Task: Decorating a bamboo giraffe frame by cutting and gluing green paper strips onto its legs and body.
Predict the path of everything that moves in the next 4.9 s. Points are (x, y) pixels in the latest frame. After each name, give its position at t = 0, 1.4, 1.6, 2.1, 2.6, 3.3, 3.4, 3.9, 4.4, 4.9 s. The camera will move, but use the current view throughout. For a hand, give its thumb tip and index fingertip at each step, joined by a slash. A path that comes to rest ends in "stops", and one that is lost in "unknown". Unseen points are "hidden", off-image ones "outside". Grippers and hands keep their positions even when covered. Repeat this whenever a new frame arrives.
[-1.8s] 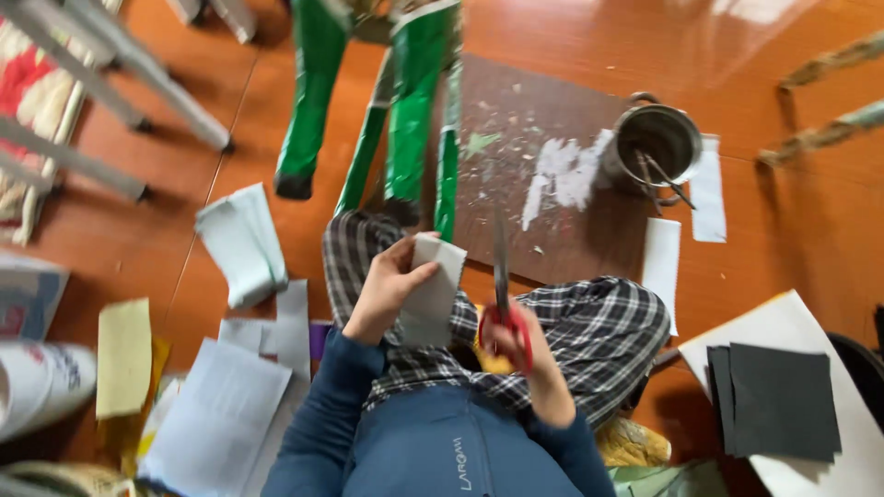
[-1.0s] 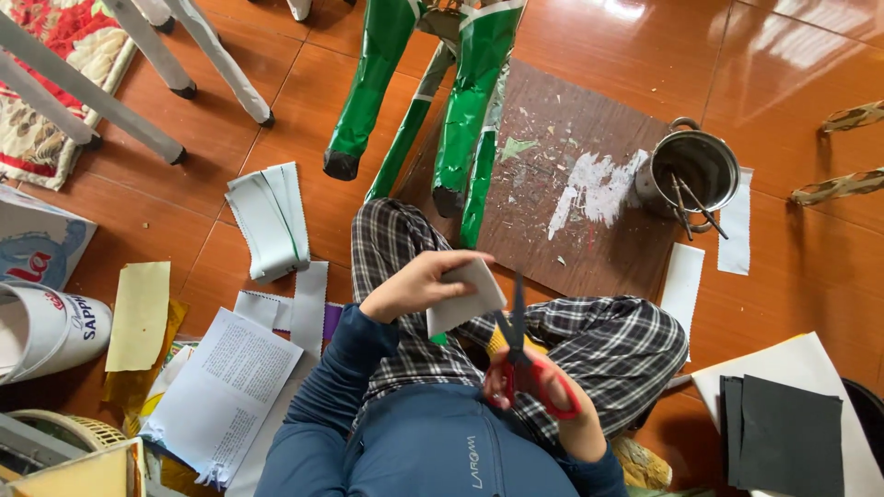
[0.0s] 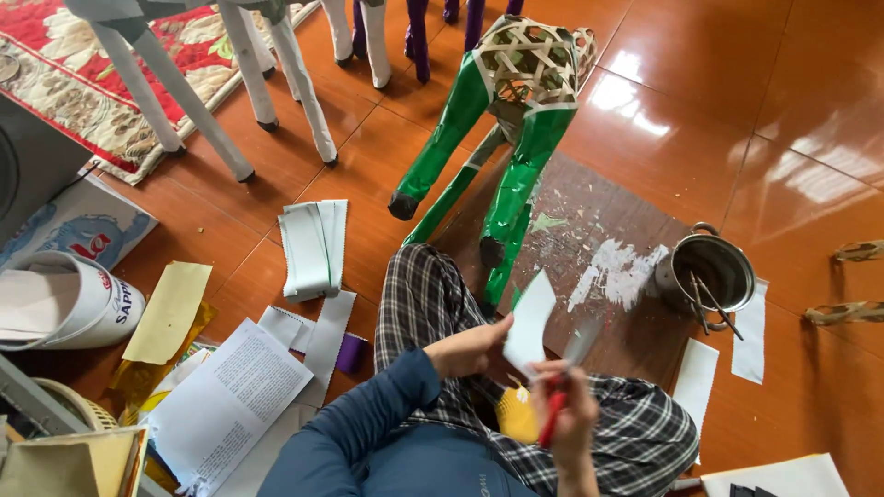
red-handled scissors: (564, 380) (567, 400) (555, 387) (640, 319) (688, 334) stops
glue stick applicator: (699, 304) (699, 304) (699, 304) (699, 304) (699, 304) (693, 306) (684, 304) (670, 308) (597, 300) (572, 346)
stack of white-backed paper strips: (529, 323) (500, 352) (501, 352) (486, 343) (567, 347) (569, 340) (570, 336) (556, 322) (561, 296) (561, 296)
left hand: (512, 317)/(524, 354) (509, 346)/(524, 339) (509, 349)/(521, 341) (528, 318)/(525, 322) (545, 358)/(550, 342) (552, 347)/(557, 331) (552, 346)/(559, 326) (544, 335)/(545, 313) (557, 329)/(545, 307) (543, 331)/(543, 332)
right hand: (535, 384)/(546, 375) (577, 433)/(524, 405) (554, 395)/(535, 406) (604, 333)/(625, 329) (630, 313)/(620, 300) (680, 348)/(692, 333) (659, 339)/(677, 329) (658, 342)/(658, 334) (599, 346)/(597, 328) (570, 404)/(567, 380)

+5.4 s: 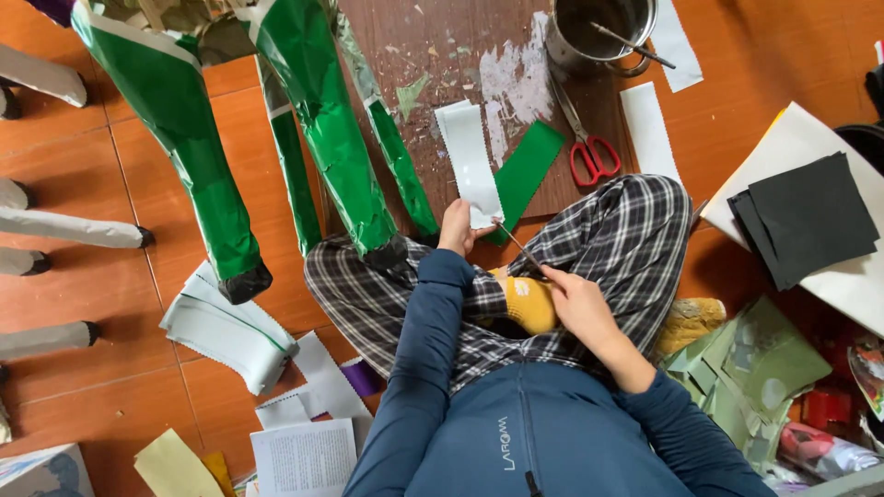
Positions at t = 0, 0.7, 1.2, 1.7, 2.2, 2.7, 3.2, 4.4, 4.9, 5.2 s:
green-papered bamboo giraffe frame: (242, 62) (242, 62) (242, 62) (242, 62) (242, 62) (242, 62) (242, 62) (242, 62) (242, 62) (199, 86)
glue stick applicator: (518, 244) (505, 177) (598, 80) stops
serrated green paper strip: (472, 166) (479, 203) (478, 224) (481, 224) (488, 291) (455, 328) (476, 309) (145, 98) (188, 95) (185, 103)
left hand: (465, 194)/(462, 193) (473, 231)/(472, 228) (473, 237)/(465, 234) (475, 244)/(481, 242) (470, 305)/(467, 291) (412, 411)/(409, 404) (473, 325)/(474, 316) outside/(40, 156) (68, 128)/(105, 139) (80, 134)/(108, 142)
right hand: (551, 287)/(536, 266) (520, 217)/(511, 198) (601, 123)/(603, 111) (501, 266)/(501, 246) (533, 273)/(519, 269) (537, 215)/(530, 198) (476, 316)/(469, 276) (249, 20)/(263, 40) (266, 31)/(281, 59) (274, 51)/(289, 76)

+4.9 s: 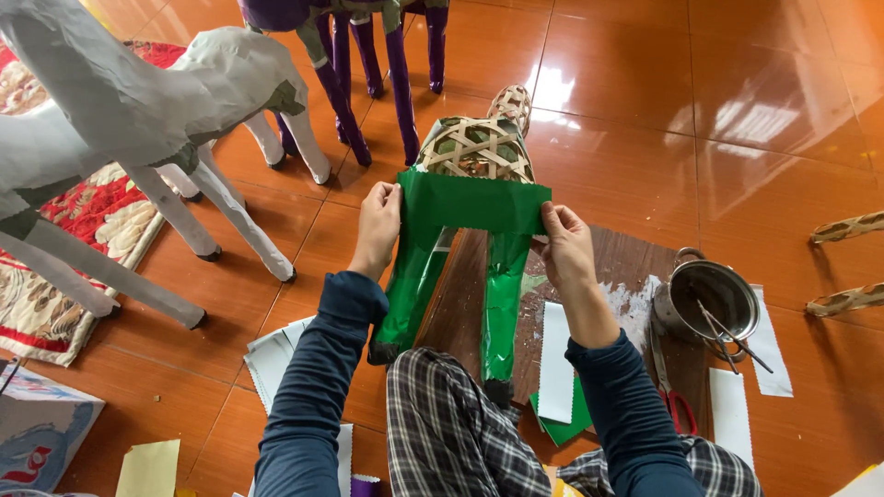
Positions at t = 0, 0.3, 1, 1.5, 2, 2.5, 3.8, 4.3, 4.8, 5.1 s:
glue stick applicator: (718, 340) (718, 340) (718, 340) (719, 334) (720, 328) (689, 345) (590, 427) (621, 448) (598, 353) (605, 358)
serrated green paper strip: hidden hidden hidden (575, 362) (571, 362) (574, 358) (567, 352) (569, 353) (565, 378) (566, 383)
left hand: (396, 184)/(404, 198) (396, 189)/(402, 200) (390, 208)/(417, 222) (558, 412)/(549, 402) (560, 403)/(548, 385) (563, 383)/(554, 378) (551, 380)/(549, 382) (556, 379)/(551, 380) (553, 400)/(546, 400) (552, 404)/(545, 403)
right hand: (547, 200)/(540, 216) (543, 211)/(534, 226) (559, 245)/(523, 242) (579, 396)/(574, 384) (711, 349)/(729, 338) (681, 380)/(690, 366) outside/(606, 471) outside/(621, 481) (597, 404)/(593, 381) (596, 408)/(594, 386)

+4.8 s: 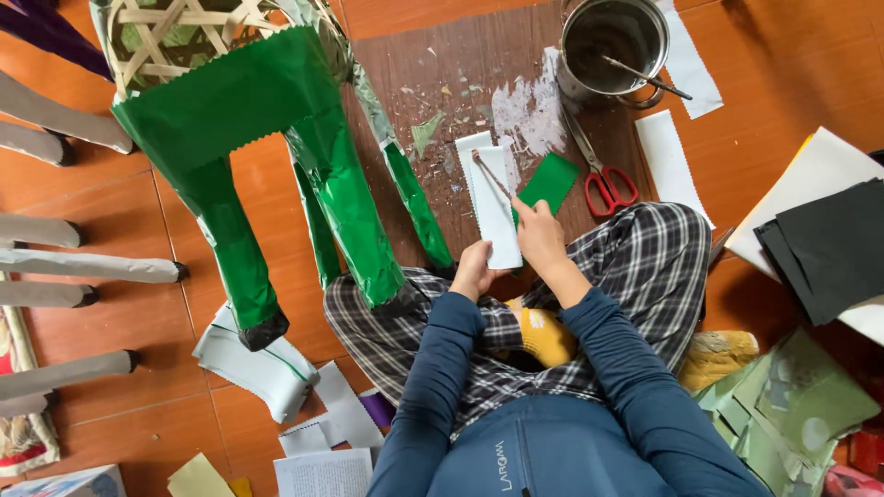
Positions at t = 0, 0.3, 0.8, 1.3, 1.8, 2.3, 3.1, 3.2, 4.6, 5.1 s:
green-papered bamboo giraffe frame: (235, 97) (235, 97) (235, 97) (235, 97) (235, 97) (235, 97) (235, 97) (235, 97) (235, 97) (286, 155)
glue stick applicator: (495, 179) (503, 181) (609, 99) (618, 128) stops
serrated green paper strip: (228, 104) (228, 104) (228, 104) (228, 104) (228, 104) (228, 104) (228, 104) (228, 104) (228, 104) (299, 188)
serrated green paper strip: (493, 208) (495, 212) (489, 226) (475, 229) (493, 228) (481, 276) (466, 405) (470, 378) (269, 122) (273, 127)
left hand: (490, 237)/(488, 237) (490, 241)/(488, 240) (487, 253)/(484, 250) (472, 263)/(477, 267) (487, 266)/(494, 256) (480, 322)/(473, 321) (459, 487)/(454, 479) (429, 474)/(423, 467) (126, 207)/(125, 180) (158, 209)/(151, 172)
right hand: (524, 221)/(512, 202) (525, 225)/(515, 205) (610, 147)/(614, 131) (496, 314)/(482, 295) (521, 286)/(508, 280) (473, 261)/(447, 226) (446, 330)/(423, 317) (483, 416)/(441, 388) (325, 119)/(304, 106) (322, 141)/(295, 119)

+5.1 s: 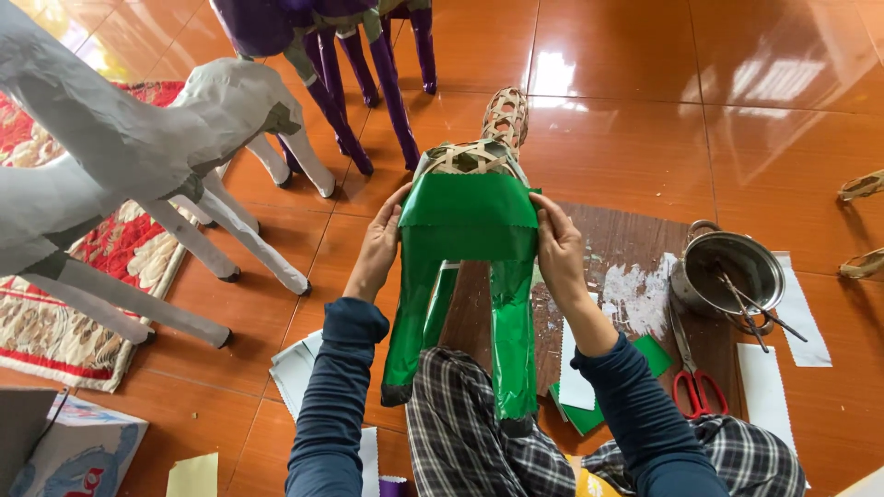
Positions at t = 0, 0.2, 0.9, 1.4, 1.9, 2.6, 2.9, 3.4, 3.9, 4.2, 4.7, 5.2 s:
green-papered bamboo giraffe frame: (470, 221) (469, 221) (465, 233) (451, 219) stops
glue stick applicator: (746, 315) (746, 315) (746, 315) (746, 315) (746, 315) (713, 318) (702, 323) (653, 355) (628, 331) (624, 419) (638, 444) (609, 353)
serrated green paper strip: (468, 244) (467, 244) (463, 254) (446, 241) stops
serrated green paper strip: (470, 202) (467, 202) (464, 212) (451, 201) stops
serrated green paper strip: hidden hidden hidden hidden (577, 356) (596, 352) (603, 350) (602, 349) (605, 352) (603, 349) (607, 359) (597, 379)
left hand: (398, 206)/(409, 184) (396, 208)/(399, 192) (409, 373)/(399, 334) (488, 437)/(488, 402) (557, 393)/(553, 374) (582, 392)/(572, 368) (576, 384)/(575, 376) (582, 380)/(575, 381) (591, 396)/(583, 385) (590, 389)/(586, 380) (589, 379)/(586, 380) (586, 406)/(579, 405)
right hand: (535, 210)/(525, 191) (542, 216)/(530, 192) (534, 237)/(533, 204) (597, 422)/(594, 410) (705, 356)/(694, 341) (715, 362)/(723, 344) (707, 359)/(705, 349) (670, 394)/(665, 377) (639, 388)/(633, 360) (646, 492)/(636, 459) outside/(652, 484) (620, 401)/(616, 381)

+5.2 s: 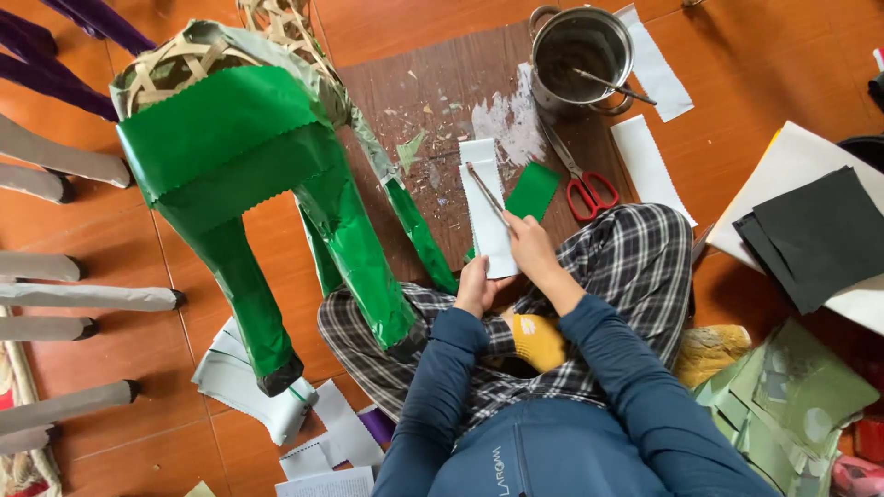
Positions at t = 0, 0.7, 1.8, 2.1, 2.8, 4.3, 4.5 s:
green-papered bamboo giraffe frame: (235, 145) (235, 145) (235, 145) (235, 145) (235, 145) (206, 144) (210, 133)
glue stick applicator: (488, 192) (573, 98) (564, 94) stops
serrated green paper strip: (243, 179) (243, 179) (243, 179) (243, 179) (243, 179) (222, 180) (228, 172)
serrated green paper strip: (218, 128) (218, 128) (218, 128) (218, 128) (218, 128) (199, 138) (205, 129)
serrated green paper strip: (489, 220) (473, 234) (402, 329) (180, 217) (134, 119) (130, 97) (130, 69)
left hand: (487, 251)/(485, 249) (471, 261)/(474, 251) (343, 405)/(321, 408) (61, 314)/(18, 317) (30, 170)/(21, 130) (202, 317)/(183, 270) (236, 319)/(197, 264)
right hand: (512, 231)/(503, 214) (580, 134)/(582, 128) (452, 288)/(448, 281) (298, 130)/(320, 146) (207, 65)/(224, 64) (293, 279)/(311, 206) (314, 309)/(320, 195)

